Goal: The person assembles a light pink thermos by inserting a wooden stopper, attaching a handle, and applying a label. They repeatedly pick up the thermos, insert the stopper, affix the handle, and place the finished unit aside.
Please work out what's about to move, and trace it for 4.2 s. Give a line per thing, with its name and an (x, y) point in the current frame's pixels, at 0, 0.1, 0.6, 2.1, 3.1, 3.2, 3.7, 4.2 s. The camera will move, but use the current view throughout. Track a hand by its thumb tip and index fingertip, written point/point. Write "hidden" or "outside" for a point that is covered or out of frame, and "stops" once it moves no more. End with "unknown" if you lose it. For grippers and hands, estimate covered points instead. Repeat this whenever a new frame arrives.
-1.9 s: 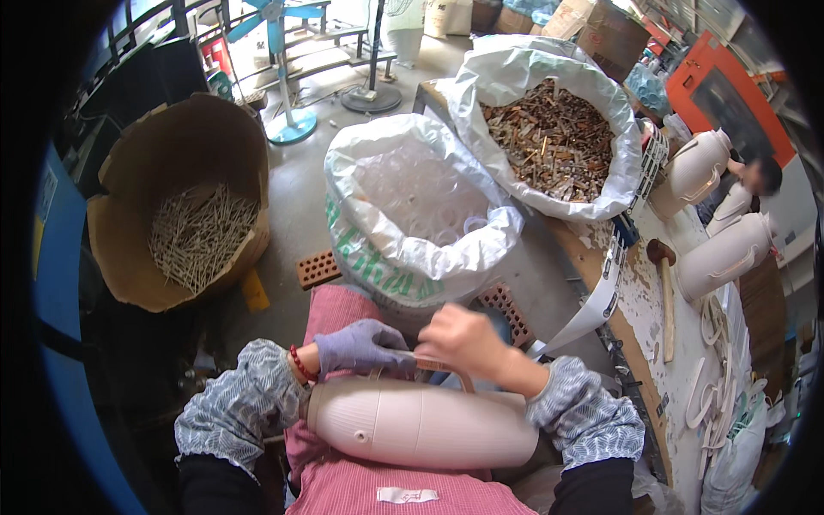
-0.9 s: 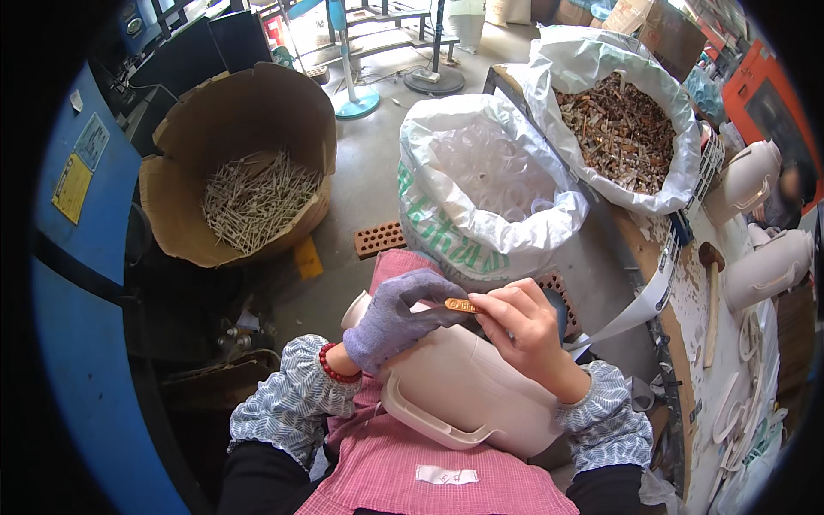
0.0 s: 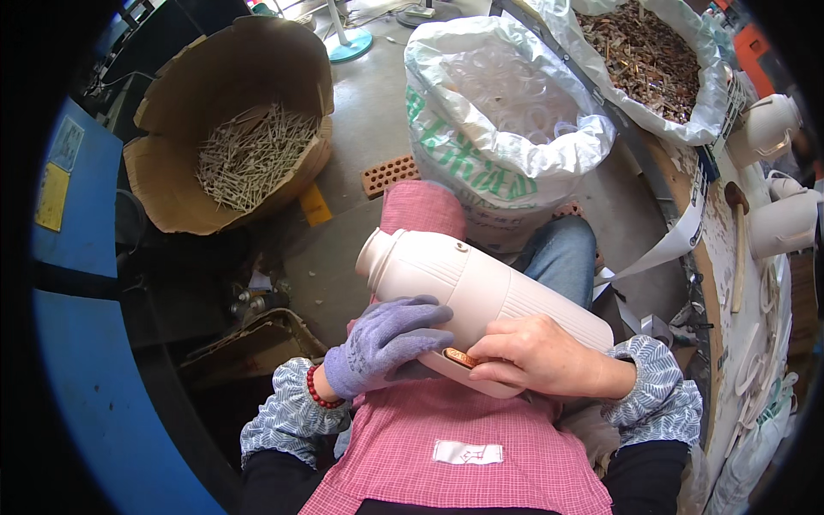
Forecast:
light pink thermos shell: (479, 299) (481, 298) (529, 311) (573, 256) (546, 224) (537, 232) (501, 269) (578, 279)
small copper trim strip: (458, 357) (458, 356) hidden (595, 171) (499, 132) (489, 149) hidden hidden
round pink base cap: hidden hidden hidden hidden (689, 254) (682, 255) (562, 291) hidden
left hand: (431, 370)/(454, 334) (432, 366)/(460, 332) (489, 351)/(514, 310) (516, 134)/(525, 148) (394, 202)/(398, 199) (400, 222)/(402, 202) (491, 317)/(497, 249) (497, 264)/(522, 213)
right hand: (476, 376)/(476, 359) (475, 375)/(477, 359) (520, 362)/(533, 326) (560, 438)/(562, 440) (652, 305)/(688, 270) (637, 320)/(673, 284) (567, 245)/(546, 247) (734, 363)/(740, 358)

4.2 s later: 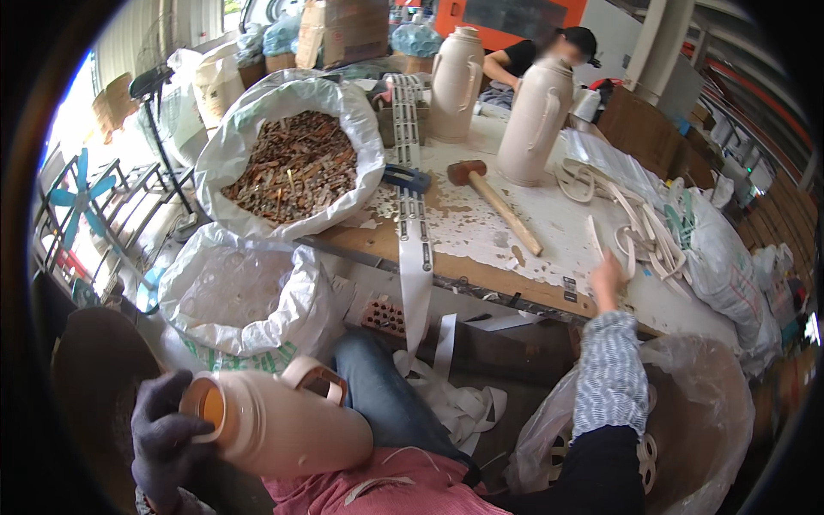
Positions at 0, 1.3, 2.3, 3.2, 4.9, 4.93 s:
light pink thermos shell: (281, 425) (326, 476) (311, 464) (318, 491) hidden hidden
U-shaped pink carry handle: (610, 252) (403, 416) (319, 292) (235, 394) hidden hidden
left hand: (215, 456)/(196, 431) (303, 422)/(296, 370) (283, 394)/(298, 371) (277, 446)/(283, 434) outside outside
right hand: (596, 261)/(598, 251) (361, 405)/(356, 403) (379, 344)/(359, 324) (350, 415)/(334, 414) (473, 223)/(469, 214) (481, 220)/(477, 212)

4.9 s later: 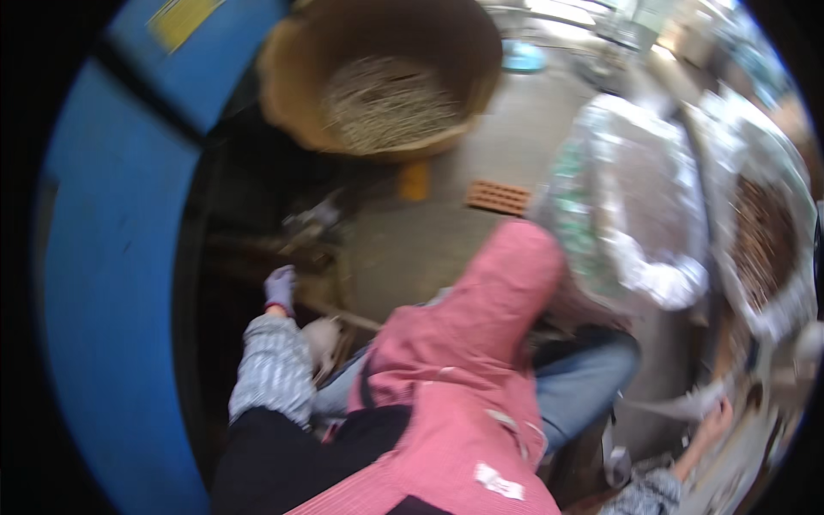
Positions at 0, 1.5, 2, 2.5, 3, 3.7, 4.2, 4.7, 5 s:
light pink thermos shell: (322, 345) (374, 215) (616, 339) (559, 312) (570, 310) (566, 309) (549, 316) (588, 292) (511, 282)
left hand: (288, 270)/(291, 266) (312, 233)/(307, 210) (583, 238)/(593, 213) (543, 295)/(566, 237) (546, 310)/(580, 260) (543, 312)/(571, 285) (607, 218)/(591, 210) (639, 123)/(613, 100) (355, 153)/(358, 151)
right hand: (719, 405)/(724, 398) (675, 348)/(699, 331) (635, 388)/(689, 313) (587, 304)/(626, 272) (600, 301)/(602, 301) (592, 298)/(595, 300) (578, 288)/(597, 293) (617, 320)/(633, 294) (556, 279)/(556, 263)

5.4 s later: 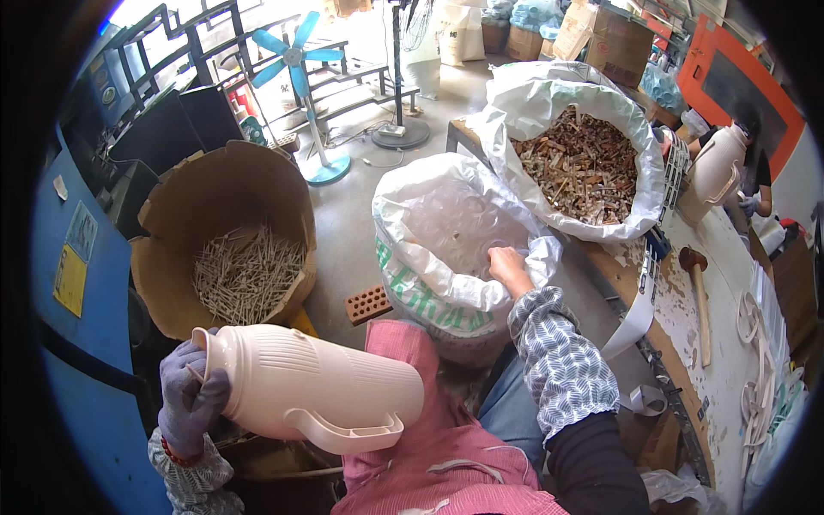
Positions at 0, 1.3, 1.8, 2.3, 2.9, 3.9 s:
light pink thermos shell: (315, 384) (505, 335) (492, 321) (504, 349) (444, 411) (473, 440)
left hand: (228, 373)/(222, 382) (564, 350)/(601, 294) (566, 366)/(602, 287) (545, 391)/(584, 347) (338, 369)/(338, 354) (443, 363)/(449, 342)
right hand: (492, 263)/(491, 260) (640, 304)/(630, 286) (567, 349)/(561, 340) (569, 385)/(559, 373) (582, 205)/(580, 200) (482, 357)/(477, 352)

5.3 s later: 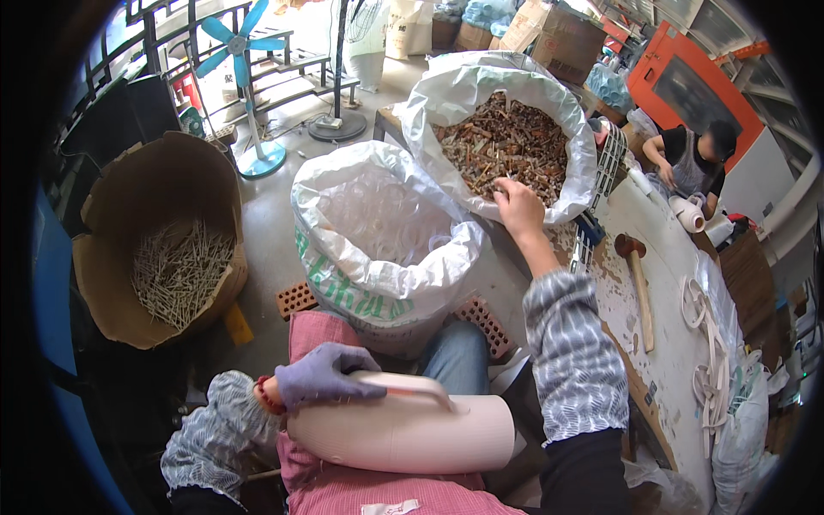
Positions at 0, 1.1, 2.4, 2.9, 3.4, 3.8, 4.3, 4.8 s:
light pink thermos shell: (402, 430) (400, 427) (408, 413) (408, 413) (377, 425) (378, 424) (398, 421) (517, 359)
small copper trim strip: hidden hidden (467, 205) (417, 311) (365, 443) (362, 454) (486, 382) (563, 320)
left hand: (381, 394)/(378, 380) (391, 390)/(398, 320) (465, 218)/(477, 183) (409, 300)/(405, 289) (354, 471)/(339, 432) (353, 477)/(339, 439) (370, 459)/(376, 426) (476, 285)/(479, 277)
right hand: (495, 191)/(495, 182) (492, 179)/(495, 178) (467, 215)/(466, 214) (406, 319)/(411, 298) (383, 453)/(374, 444) (380, 465)/(371, 455) (403, 466)/(393, 433) (568, 325)/(562, 323)

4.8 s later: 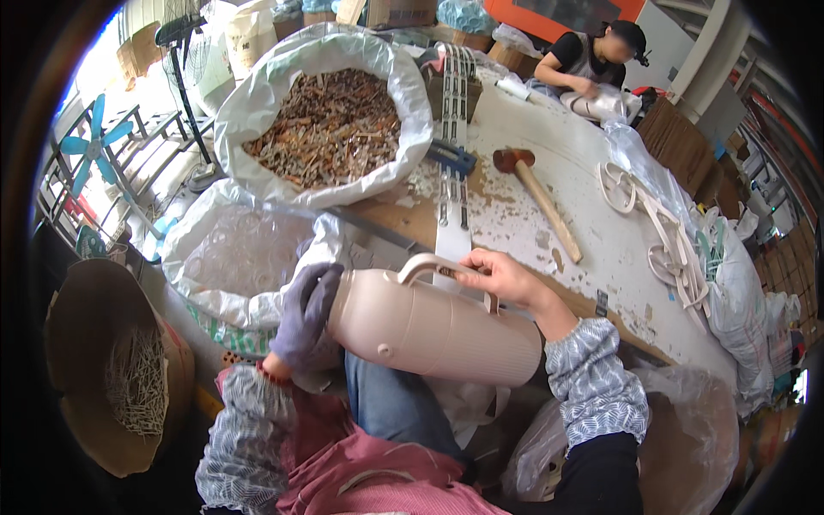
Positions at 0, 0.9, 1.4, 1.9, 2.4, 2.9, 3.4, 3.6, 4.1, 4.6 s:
light pink thermos shell: (431, 328) (438, 307) (380, 265) (372, 319) (327, 267) (212, 373) (281, 381) (265, 359) (232, 398) (273, 367)
small copper trim strip: (451, 273) (453, 235) (399, 224) (340, 213) (281, 203) (243, 268) (208, 351) hidden hidden hidden
wooden-handled mallet: (536, 196) (489, 214) (526, 245) stops
round pink base cap: hidden hidden hidden hidden (440, 477) (373, 444) (313, 365) (358, 308) (337, 330) (270, 355)
left hand: (331, 284)/(337, 272) (343, 230)/(350, 229) (310, 207)/(318, 197) (335, 275)/(343, 254) (200, 281)/(219, 281) (146, 435)/(154, 431) (227, 425)/(214, 405) (164, 413)/(165, 399) (158, 489)/(123, 450) (192, 419)/(200, 400)
right hand: (456, 278)/(453, 276) (473, 227)/(492, 214) (634, 356)/(643, 349) outside (449, 444)/(431, 428) (386, 437)/(366, 418) (334, 417)/(313, 394) (358, 336)/(359, 312) (323, 298)/(312, 305) (295, 448)/(276, 417)

